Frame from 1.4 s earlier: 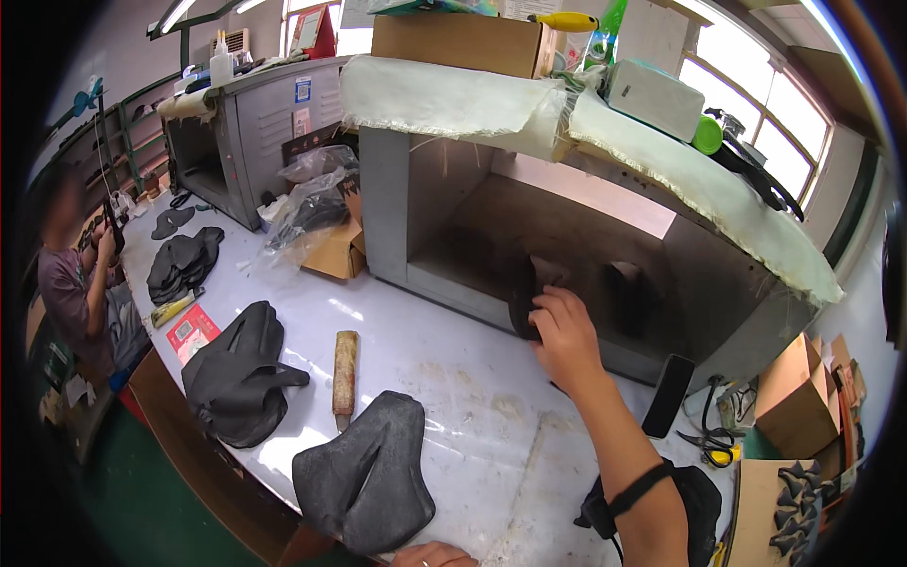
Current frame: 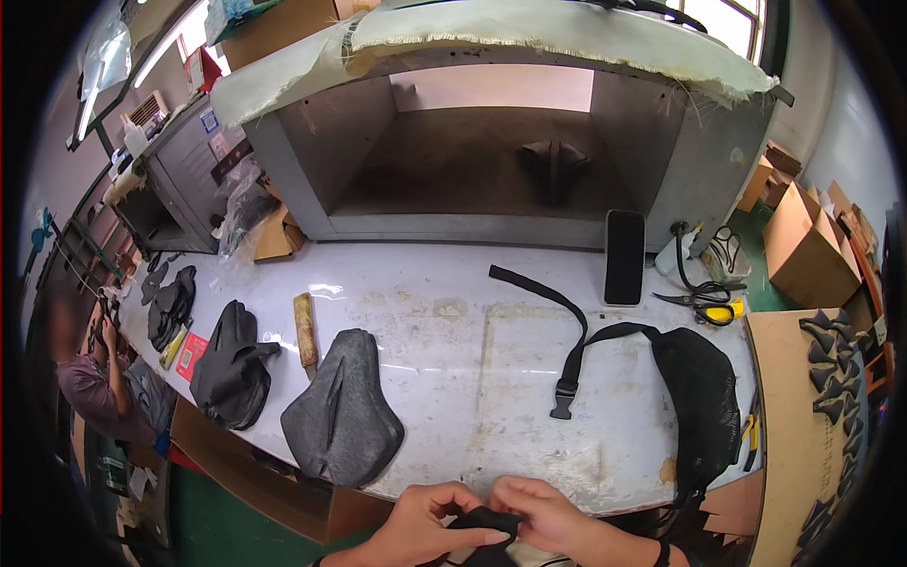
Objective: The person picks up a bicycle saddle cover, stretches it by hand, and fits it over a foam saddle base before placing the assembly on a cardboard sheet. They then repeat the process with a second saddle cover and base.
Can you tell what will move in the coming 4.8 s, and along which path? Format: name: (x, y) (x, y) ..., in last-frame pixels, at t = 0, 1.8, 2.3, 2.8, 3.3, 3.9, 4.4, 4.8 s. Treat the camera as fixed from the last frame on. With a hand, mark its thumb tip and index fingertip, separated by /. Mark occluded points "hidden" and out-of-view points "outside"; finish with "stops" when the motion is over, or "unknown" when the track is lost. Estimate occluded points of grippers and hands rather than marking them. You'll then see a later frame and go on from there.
black saddle with cover attached: (483, 536) (491, 525) (482, 526) (473, 519) (486, 522) (501, 530) (487, 536) (502, 524)
left hand: (496, 531)/(484, 514) (488, 488)/(491, 479) (467, 469)/(474, 458) (445, 454)/(452, 449) (494, 483)/(499, 473) (507, 496)/(494, 512) (499, 498)/(486, 517) (508, 516)/(498, 523)
right hand: (505, 492)/(498, 507) (500, 522)/(500, 531) (491, 545)/(497, 554) (497, 552)/(494, 554) (488, 514)/(496, 491) (515, 523)/(512, 508) (525, 497)/(520, 486) (524, 489)/(522, 466)

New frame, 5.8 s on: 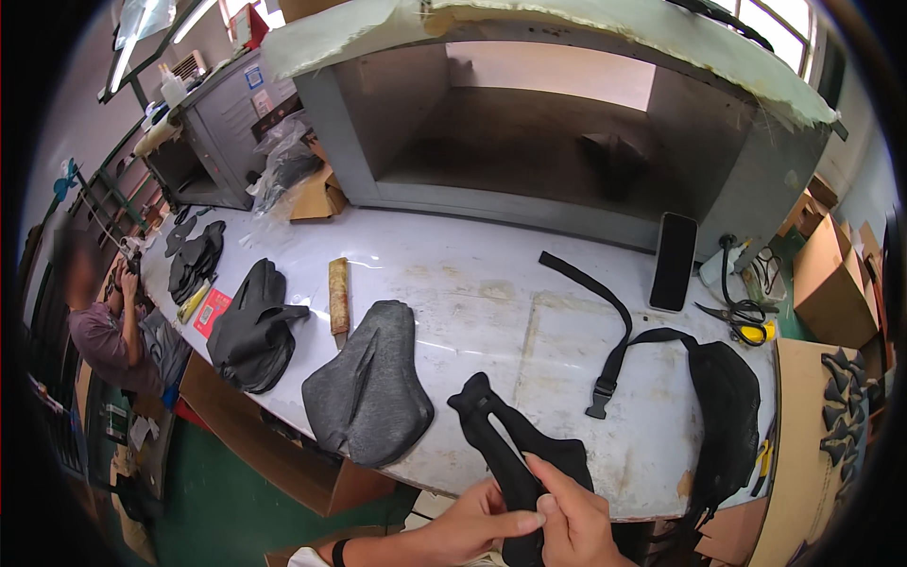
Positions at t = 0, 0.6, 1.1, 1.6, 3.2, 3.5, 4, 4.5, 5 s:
black saddle with cover attached: (522, 461) (485, 440) (489, 476) (459, 519) (469, 501) (479, 492) (484, 493) (523, 494) (563, 492)
left hand: (535, 512)/(547, 500) (534, 514)/(529, 506) (505, 508)/(520, 470) (487, 539)/(496, 514) (523, 480)/(528, 475) (525, 468)/(535, 467) (523, 469)/(532, 464) (481, 457)/(480, 459) (534, 485)/(526, 474)
right hand: (551, 495)/(537, 461) (558, 478)/(569, 441) (552, 496)/(575, 464) (552, 496)/(553, 516) (554, 483)/(552, 507) (570, 484)/(541, 495) (576, 494)/(561, 506) (574, 491)/(585, 499) (534, 512)/(567, 457)

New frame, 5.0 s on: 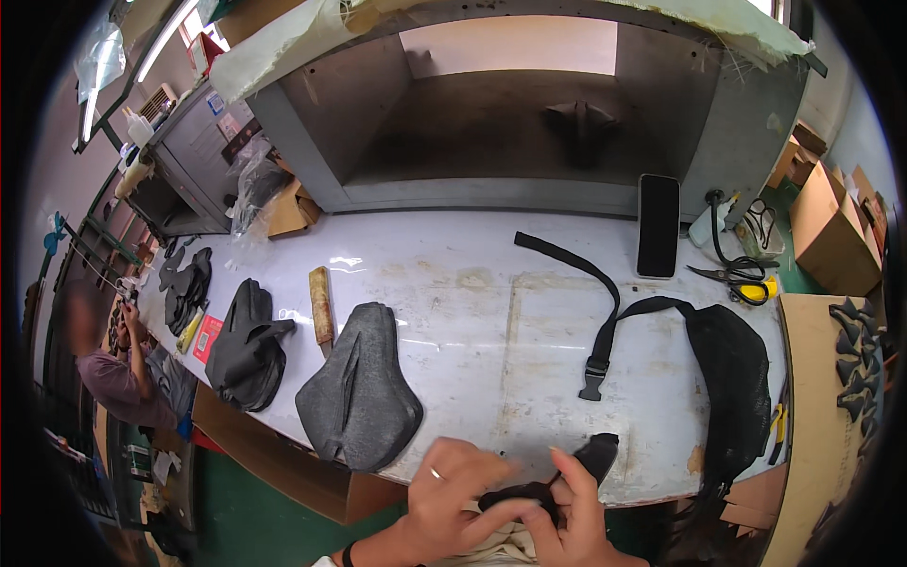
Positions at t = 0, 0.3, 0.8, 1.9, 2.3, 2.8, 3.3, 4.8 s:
black saddle with cover attached: (553, 486) (565, 478) (554, 485) (529, 506) (535, 489) (554, 470) (565, 458) (296, 475)
left hand: (519, 482)/(510, 470) (519, 484)/(510, 482) (497, 455)/(509, 479) (515, 472)/(517, 490) (512, 465)/(508, 492) (526, 451)/(534, 478) (569, 511)/(568, 462) (452, 444)/(476, 456)
right hand: (526, 507)/(555, 448) (525, 502)/(549, 449) (529, 506)/(539, 466) (551, 487)/(566, 426) (548, 479)/(581, 406) (577, 453)/(609, 400) (590, 432)/(602, 392) (398, 543)/(387, 507)

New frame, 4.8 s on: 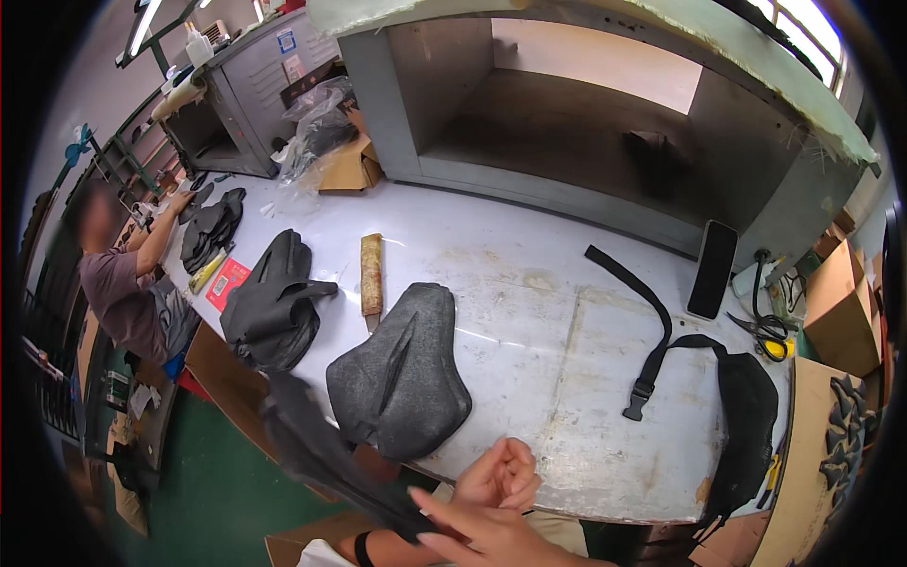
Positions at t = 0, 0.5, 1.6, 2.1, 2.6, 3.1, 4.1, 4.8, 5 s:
black foam saddle base: hidden hidden (831, 465) (838, 455) hidden (577, 492) (554, 459) stops
black saddle cover with grey underside: (400, 374) (400, 374) (400, 374) (400, 374) (400, 374) (400, 374) (398, 371) (294, 315) (232, 340)
left hand: (495, 441)/(523, 457) (472, 431)/(498, 456) (494, 437)/(523, 447) (493, 442)/(518, 450) (495, 441)/(514, 454) (518, 424)/(547, 443) (405, 449)/(400, 443) (260, 330)/(269, 333) (179, 342)/(189, 332)
right hand: (442, 543)/(435, 504) outside/(677, 543) (834, 464)/(824, 469) (838, 464)/(830, 470) (837, 446)/(825, 455) (660, 547)/(659, 545) (512, 515)/(520, 500) (404, 488)/(407, 451) (400, 489)/(404, 451)

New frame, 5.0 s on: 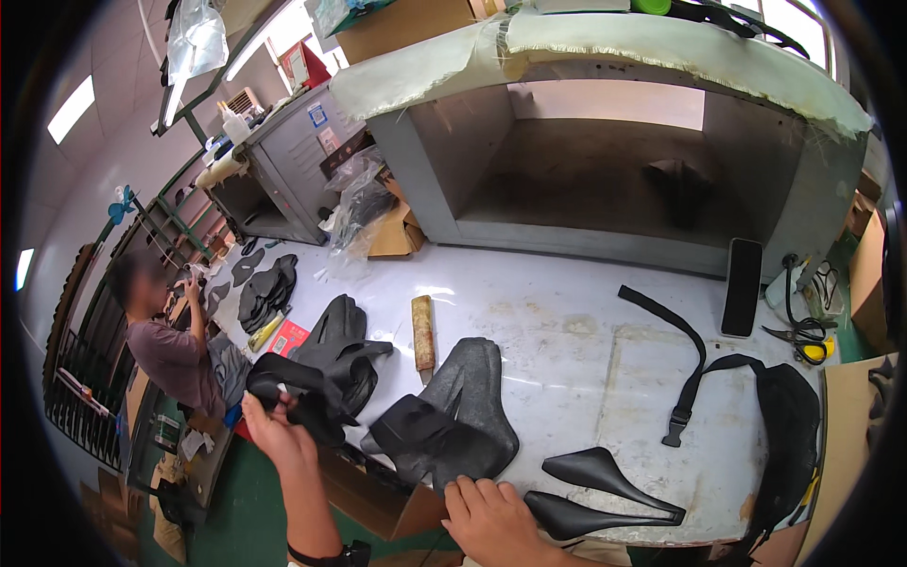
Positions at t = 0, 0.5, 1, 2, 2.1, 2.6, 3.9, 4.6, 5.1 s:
black foam saddle base: (597, 495) (597, 495) (597, 495) (608, 519) (607, 521) (603, 520) (603, 513) (594, 507) (588, 514)
black saddle cover with grey underside: (298, 393) (393, 507) (598, 537) (615, 505) (613, 505) (606, 502) (604, 499) (595, 491) (596, 507)
left hand: (249, 393)/(258, 385) (305, 457)/(337, 470) outside/(545, 529) (578, 538)/(581, 457) (559, 542)/(572, 458) (559, 526)/(569, 451) (559, 526)/(573, 453) (559, 525)/(532, 466) (557, 495)/(560, 473)
right hand: (454, 522)/(458, 488) (478, 526)/(482, 506) outside (695, 521)/(705, 524) (687, 522)/(694, 524) (680, 523)/(686, 523) (677, 519)/(683, 520) (678, 511)/(687, 508) (720, 480)/(677, 475)

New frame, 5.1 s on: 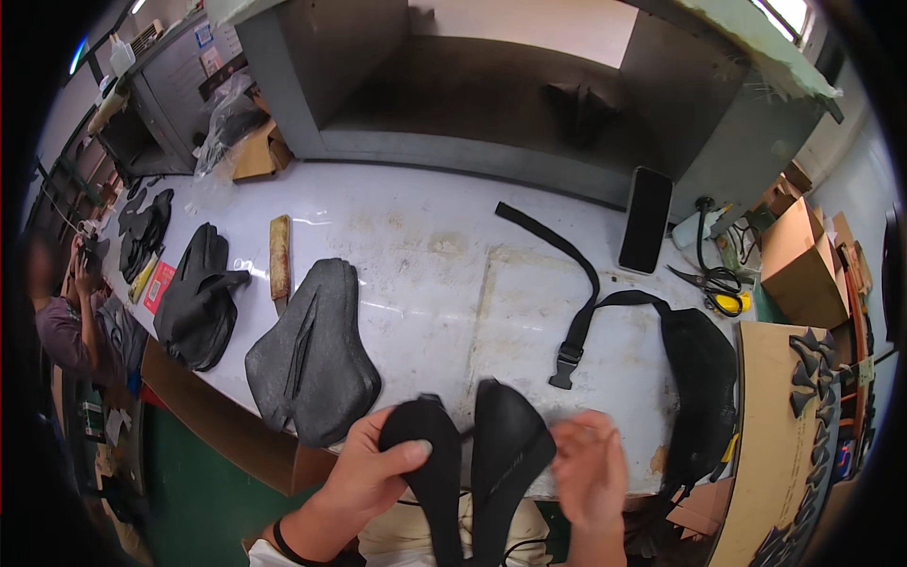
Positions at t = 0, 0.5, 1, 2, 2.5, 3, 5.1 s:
black foam saddle base: (468, 468) (514, 452) (575, 486) (642, 491) (657, 528) (665, 520) (638, 494)
black saddle cover with grey underside: (475, 461) (431, 501) (489, 507) (543, 519) (545, 537) (557, 546) (564, 554)
left hand: (419, 449)/(423, 421) (450, 566)/(462, 565) (392, 429)/(389, 421) (484, 492)/(497, 494) (499, 519)/(514, 521) (506, 523)/(525, 518) (503, 534)/(542, 511)
right hand: (625, 433)/(571, 422) (534, 480)/(535, 447) (557, 516)/(612, 477) (643, 492)/(622, 459) (572, 531)/(611, 498) (546, 522)/(573, 509) (527, 556)/(520, 546)

